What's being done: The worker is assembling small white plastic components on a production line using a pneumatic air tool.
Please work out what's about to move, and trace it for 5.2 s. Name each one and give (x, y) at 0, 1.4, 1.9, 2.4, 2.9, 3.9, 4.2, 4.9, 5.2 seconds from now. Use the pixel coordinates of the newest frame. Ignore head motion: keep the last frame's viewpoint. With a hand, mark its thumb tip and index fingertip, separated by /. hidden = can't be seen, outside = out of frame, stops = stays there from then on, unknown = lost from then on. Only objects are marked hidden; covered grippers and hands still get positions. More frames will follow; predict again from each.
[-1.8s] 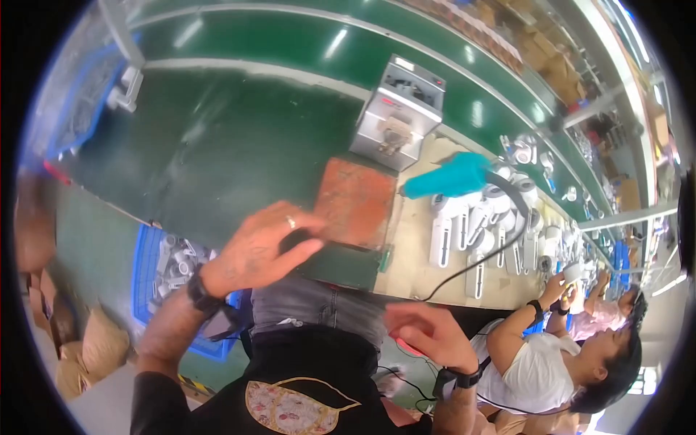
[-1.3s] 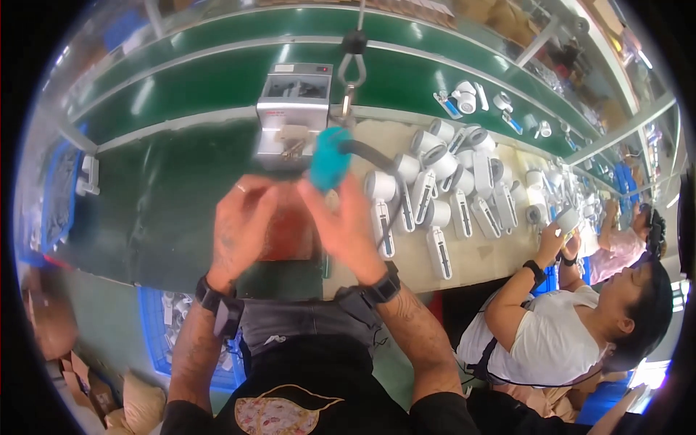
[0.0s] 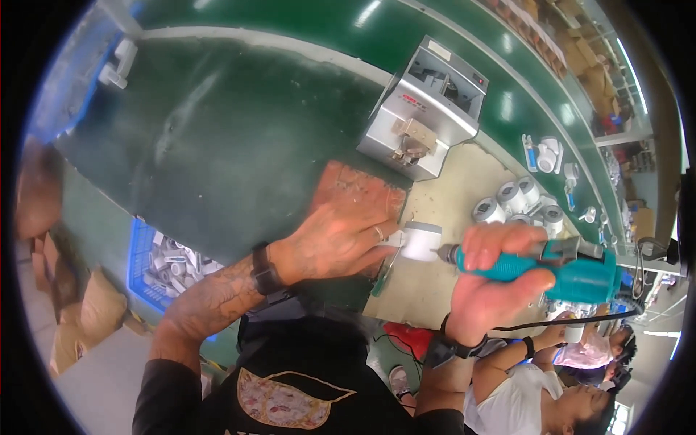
teal electric screwdriver: (538, 270) (500, 199) (494, 211) (483, 206) (511, 143) (490, 243) (479, 238) (507, 327) (484, 332)
white handheld fan: (400, 239) (398, 227) (394, 226) (393, 227) (396, 223) (393, 222) (391, 222) (390, 243) (389, 245)
left hand: (386, 252)/(395, 227) (388, 237)/(399, 201) (387, 236)/(397, 200) (389, 236)/(397, 200) (381, 225)/(398, 200) (379, 226)/(394, 203) (379, 226)/(392, 202) (372, 258)/(389, 234) (374, 258)/(386, 237)
right hand: (557, 290)/(512, 222) (482, 185)/(458, 162) (479, 208)/(455, 174) (463, 197)/(445, 187) (498, 115)/(472, 106) (474, 236)/(453, 201) (460, 232)/(444, 204) (510, 340)/(487, 289) (468, 348)/(459, 290)

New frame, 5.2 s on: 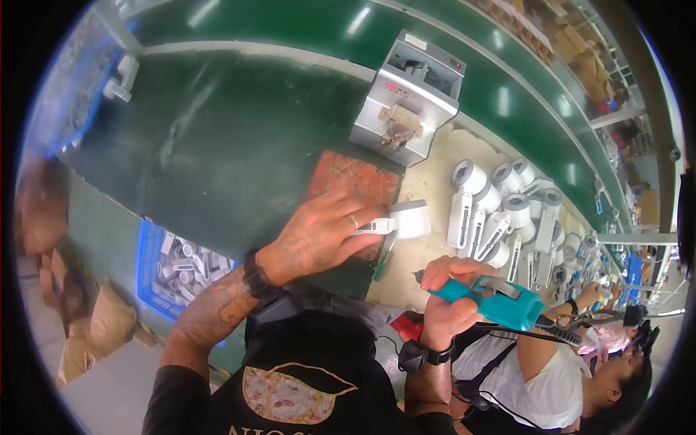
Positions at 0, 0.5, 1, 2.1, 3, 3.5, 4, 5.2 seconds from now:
teal electric screwdriver: (486, 298) (488, 293) (497, 303) (502, 310) (509, 136) (460, 101) (477, 172) (467, 108)
white handheld fan: (386, 225) (375, 224) (245, 135) (198, 120) stops
white handheld fan: (462, 202) (462, 202) (462, 202) (447, 198) (396, 215) (385, 205) (384, 207) (392, 206)
left hand: (371, 239)/(381, 216) (335, 239)/(344, 213) (229, 174)/(220, 159) (432, 213)/(430, 190) (388, 229)/(389, 202) (387, 219)/(394, 188) (384, 219)/(393, 184) (382, 210)/(392, 189)
right hand: (471, 316)/(458, 262) (475, 307)/(459, 253) (484, 315)/(473, 263) (483, 322)/(474, 273) (499, 118)/(469, 98) (441, 88)/(425, 90) (456, 164)/(439, 144) (441, 91)/(429, 91)

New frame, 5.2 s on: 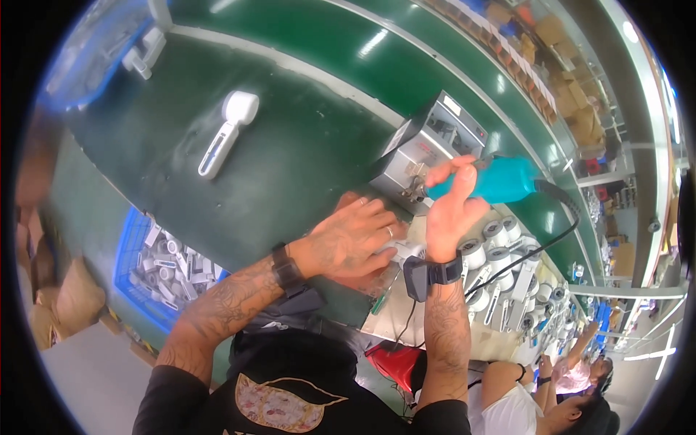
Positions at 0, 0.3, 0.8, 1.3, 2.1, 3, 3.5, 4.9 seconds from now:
teal electric screwdriver: (484, 182) (493, 247) (474, 262) (473, 260) (466, 357) (476, 317) (508, 308) (482, 236)
white handheld fan: (399, 251) (399, 253) (398, 250) (395, 248) (242, 145) stops
white handheld fan: (472, 276) (472, 276) (472, 276) (472, 276) (472, 276) (452, 274) (409, 268) (398, 248)
left hand: (390, 253)/(401, 236) (388, 248)/(400, 231) (386, 251)/(399, 233) (387, 255)/(404, 235) (421, 242)/(419, 229) (429, 274)/(431, 261) (394, 268)/(400, 253) (391, 256)/(398, 229)
right hand: (467, 164)/(455, 158) (485, 238)/(464, 208) (460, 257)/(448, 229) (455, 262)/(441, 242) (443, 365)/(440, 321) (460, 315)/(458, 290) (507, 315)/(485, 268) (479, 235)/(453, 206)

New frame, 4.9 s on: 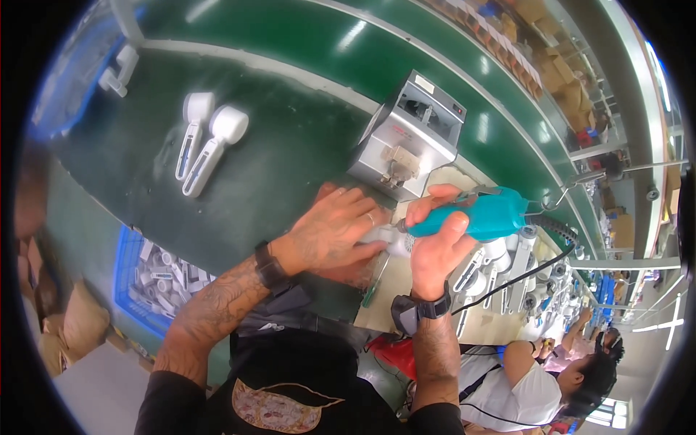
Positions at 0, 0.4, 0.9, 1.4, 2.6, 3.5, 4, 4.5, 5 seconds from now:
teal electric screwdriver: (470, 217) (464, 207) (467, 159) (479, 242) (485, 311) (452, 347) (477, 297) (513, 240) (488, 241)
white handheld fan: (383, 237) (386, 234) (385, 235) (386, 232) (375, 262) (229, 151) stops
white handheld fan: (491, 259) (491, 259) (491, 259) (491, 259) (491, 259) (491, 259) (440, 262) (396, 249) (391, 253)
left hand: (379, 246)/(384, 217) (379, 244)/(380, 217) (378, 244)/(386, 221) (378, 233)/(381, 217) (355, 267)/(371, 252) (474, 262)/(460, 241) (422, 263)/(427, 248) (382, 259)/(390, 240) (381, 263)/(392, 241)
right hand: (465, 216)/(437, 189) (443, 204)/(423, 196) (456, 148)/(437, 139) (481, 246)/(447, 207) (474, 324)/(444, 277) (437, 367)/(421, 320) (461, 301)/(455, 274) (514, 238)/(486, 202) (493, 249)/(452, 203)

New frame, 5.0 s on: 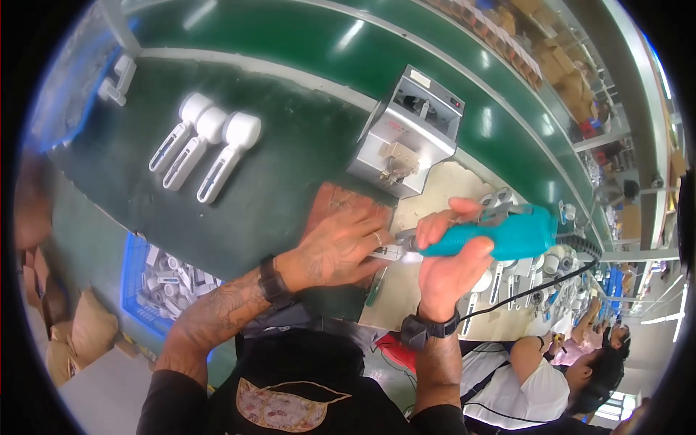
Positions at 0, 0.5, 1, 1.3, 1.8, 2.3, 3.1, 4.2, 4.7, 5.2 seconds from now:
teal electric screwdriver: (489, 237) (479, 251) (478, 252) (476, 251) (497, 216) (457, 147) (472, 218) (466, 152) (468, 241) (464, 240)
white handheld fan: (393, 252) (387, 257) (386, 256) (386, 253) (392, 245) (384, 239) (382, 240) (386, 238) (379, 236) (381, 233)
left hand: (384, 262)/(393, 239) (382, 263)/(379, 246) (383, 264)/(377, 246) (387, 260)/(389, 238) (388, 257)/(389, 238) (378, 252)/(391, 226) (381, 249)/(385, 224) (378, 247)/(387, 222) (373, 244)/(381, 218) (374, 243)/(385, 215)
right hand: (495, 245)/(452, 199) (479, 261)/(443, 213) (469, 261)/(438, 211) (465, 260)/(439, 210) (504, 222)/(455, 177) (441, 136)/(427, 129) (458, 218)/(436, 191) (447, 138)/(429, 133) (459, 243)/(438, 208) (451, 240)/(430, 215)

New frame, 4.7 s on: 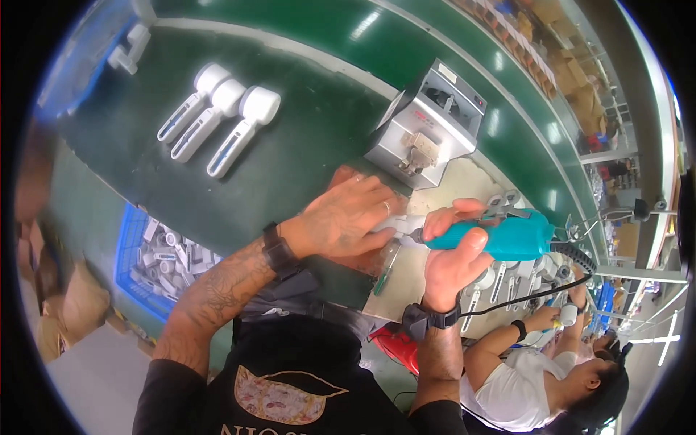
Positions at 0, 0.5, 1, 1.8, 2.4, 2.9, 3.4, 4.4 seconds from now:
teal electric screwdriver: (489, 237) (484, 236) (458, 221) (446, 319) (500, 374) (503, 321) (515, 272) (491, 246)
white handheld fan: (396, 225) (398, 222) (387, 228) (259, 122) stops
white handheld fan: hidden hidden (487, 297) (487, 297) (487, 297) (448, 261) (405, 239) (394, 243)
left hand: (389, 232)/(400, 206) (389, 231)/(404, 204) (386, 242)/(404, 220) (325, 159)/(325, 137) (476, 306)/(460, 283) (426, 263)/(430, 250) (390, 247)/(401, 226) (387, 248)/(385, 230)
right hand: (484, 238)/(461, 202) (473, 235)/(452, 208) (430, 227)/(428, 215) (419, 327)/(427, 296) (490, 384)/(479, 343) (492, 329)/(478, 291) (518, 277)/(488, 232) (489, 257)/(454, 202)

